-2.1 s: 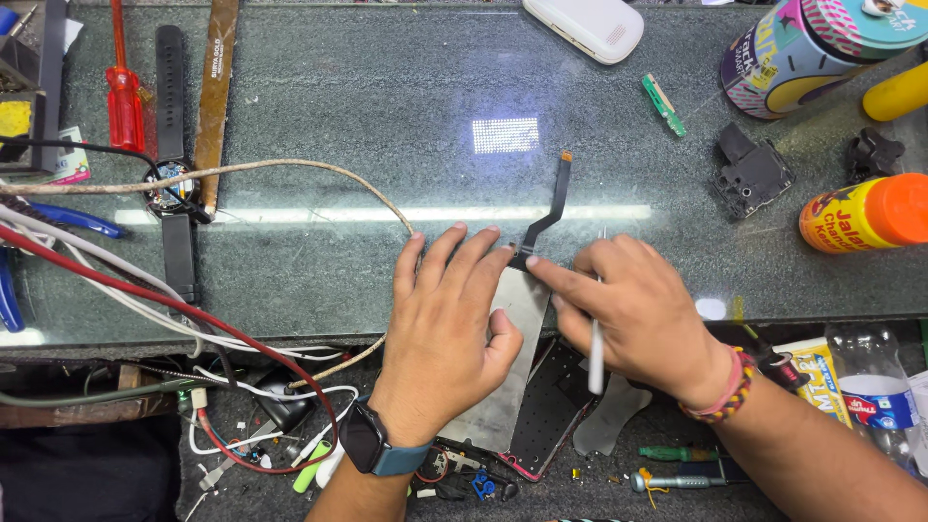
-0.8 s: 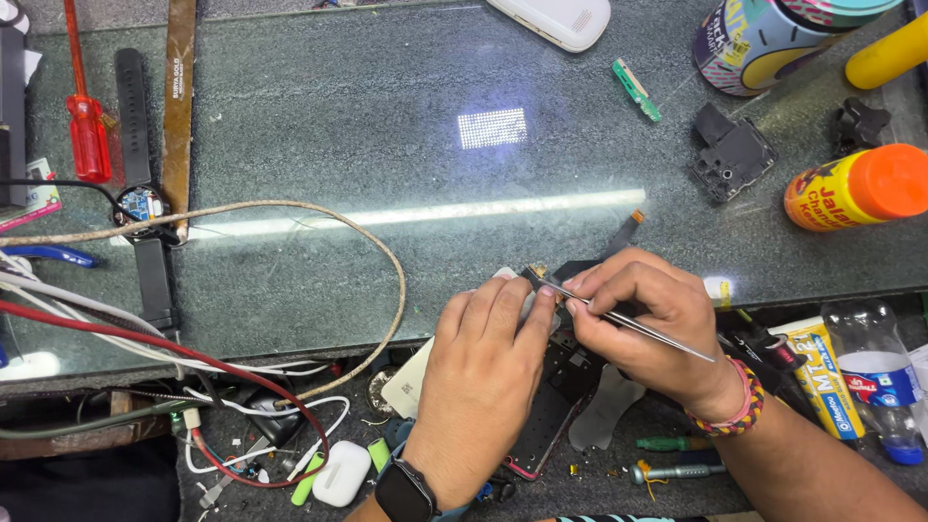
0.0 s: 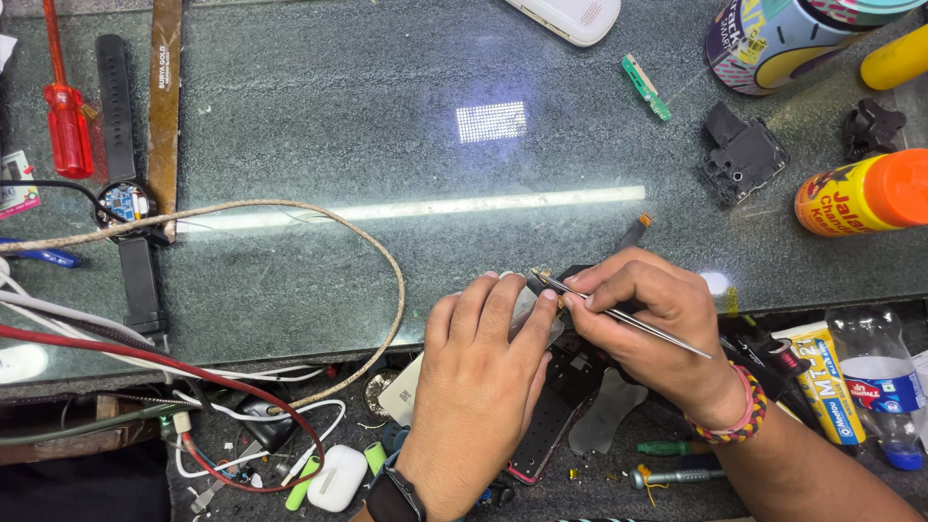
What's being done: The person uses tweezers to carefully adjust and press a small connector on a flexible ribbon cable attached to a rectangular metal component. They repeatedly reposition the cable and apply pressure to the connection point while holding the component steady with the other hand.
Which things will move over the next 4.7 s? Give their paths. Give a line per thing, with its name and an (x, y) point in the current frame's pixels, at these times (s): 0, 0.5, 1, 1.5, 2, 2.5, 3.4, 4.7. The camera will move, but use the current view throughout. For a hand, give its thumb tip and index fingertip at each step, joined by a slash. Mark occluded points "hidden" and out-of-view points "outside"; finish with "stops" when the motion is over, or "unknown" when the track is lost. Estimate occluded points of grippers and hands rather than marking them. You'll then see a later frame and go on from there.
metal tweezers: (624, 316) (619, 315) (696, 350) (737, 381) (739, 374) (774, 335) (640, 264) (638, 262)
right hand: (575, 308)/(596, 306) (569, 305)/(587, 300) (636, 319)/(634, 315) (663, 409)/(703, 328) (666, 405)/(710, 329) (792, 317)/(720, 332) (569, 292)/(599, 281) (567, 289)/(598, 279)

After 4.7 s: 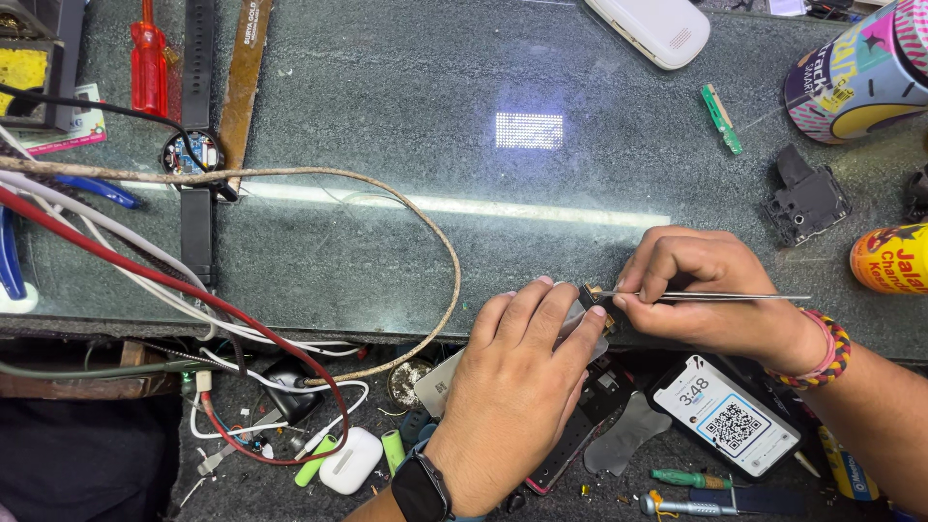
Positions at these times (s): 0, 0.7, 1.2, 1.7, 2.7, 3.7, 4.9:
metal tweezers: (705, 296) (703, 295) (706, 297) (703, 295) (707, 302) hidden (694, 354)

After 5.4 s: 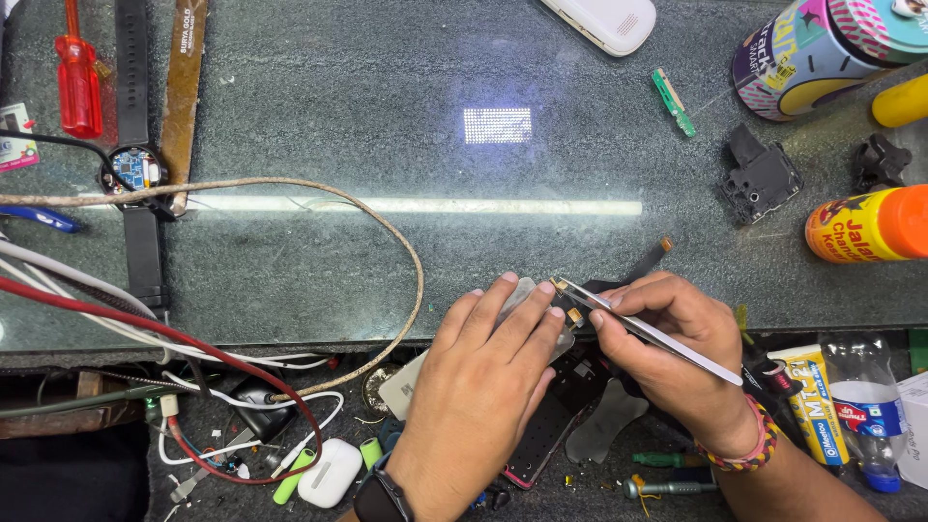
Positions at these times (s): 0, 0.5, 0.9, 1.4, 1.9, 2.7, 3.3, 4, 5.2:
silver display panel with ribbon cable: (476, 351) (460, 321) stops
metal tweezers: (648, 331) (697, 344) (639, 324) (744, 329) (684, 368) (673, 349) (670, 344) (667, 341) (672, 350)
left hand: (549, 375)/(558, 309) (519, 367)/(554, 314) (538, 369)/(557, 314) (551, 369)/(564, 308) (564, 364)/(559, 292) stops
right hand: (602, 321)/(614, 307) (655, 308)/(638, 307) (613, 318)/(579, 295) (746, 313)/(706, 293) (630, 341)/(659, 339) (614, 332)/(631, 329) (615, 328)/(634, 323) (613, 324)/(633, 320) (612, 332)/(637, 333)

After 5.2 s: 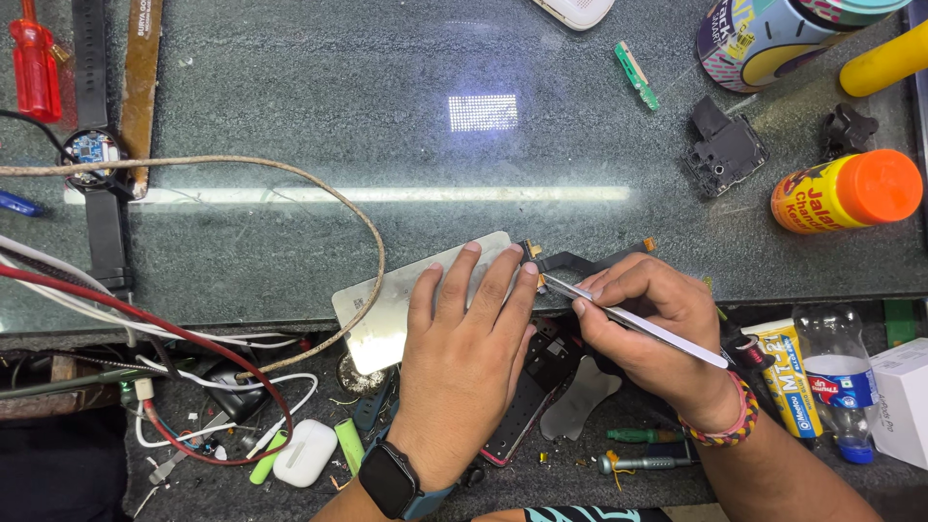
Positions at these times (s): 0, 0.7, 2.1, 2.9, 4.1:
silver display panel with ribbon cable: (431, 302) (433, 297) (431, 290) (432, 292) (470, 269)
metal tweezers: (635, 320) (638, 318) (630, 315) (630, 313) (672, 309)
left hand: (531, 331)/(529, 269) (513, 330)/(538, 294) (515, 324)/(537, 290) (519, 327)/(537, 291) (457, 349)/(447, 326)
right hand: (578, 305)/(601, 305) (582, 305)/(603, 305) (577, 306)/(596, 297) (576, 303)/(594, 294) (628, 309)/(651, 292)

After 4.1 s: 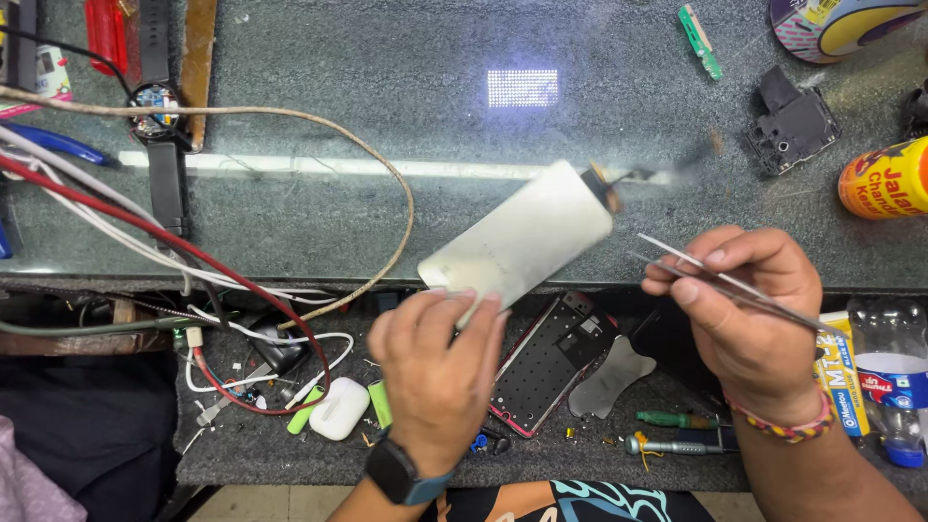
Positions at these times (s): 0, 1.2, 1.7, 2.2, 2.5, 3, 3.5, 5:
silver display panel with ribbon cable: (516, 236) (514, 220) (510, 224) (524, 238) (547, 256) (568, 271) (578, 280) (589, 273)
metal tweezers: (732, 289) (650, 317) (632, 303) (690, 301) (783, 327) (701, 287) stops
left hand: (498, 317)/(490, 293) (570, 314)/(558, 263) (566, 317)/(556, 266) (565, 332)/(560, 282) (571, 353)/(570, 313) (590, 376)/(593, 345) (603, 381)/(611, 362) (590, 384)/(599, 367)
right hand: (682, 286)/(709, 269) (599, 291)/(622, 286) (583, 278)/(606, 269) (643, 271)/(653, 254) (757, 282)/(690, 283) (635, 305)/(620, 307) (629, 316)/(623, 319) (635, 320)/(630, 323)

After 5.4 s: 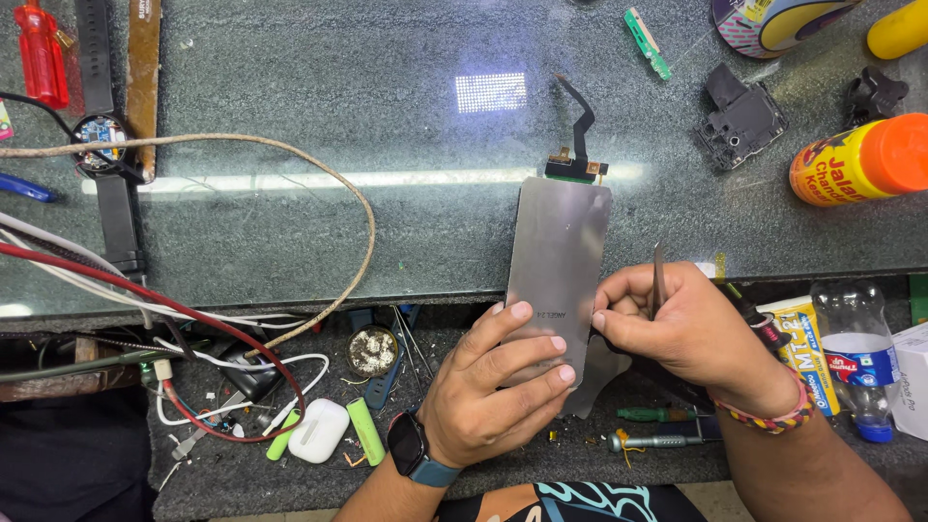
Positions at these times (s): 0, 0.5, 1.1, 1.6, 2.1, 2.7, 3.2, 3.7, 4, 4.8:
silver display panel with ribbon cable: (554, 284) (561, 284) (490, 253) (496, 253) (496, 254) (501, 258) stops
metal tweezers: (658, 290) (651, 296) (707, 292) (645, 309) (636, 310) (637, 318) (628, 323) (635, 324) (628, 324) (627, 327)
left hand: (564, 395)/(567, 378) (566, 395)/(568, 378) (571, 370)/(542, 321) (547, 348)/(518, 274) (494, 340)/(518, 276) stops
right hand: (597, 321)/(595, 323) (600, 324)/(603, 329) (726, 249)/(662, 293) (582, 298)/(606, 283) (574, 291)/(595, 280) (579, 288)/(599, 283) (571, 296)/(593, 291) stops

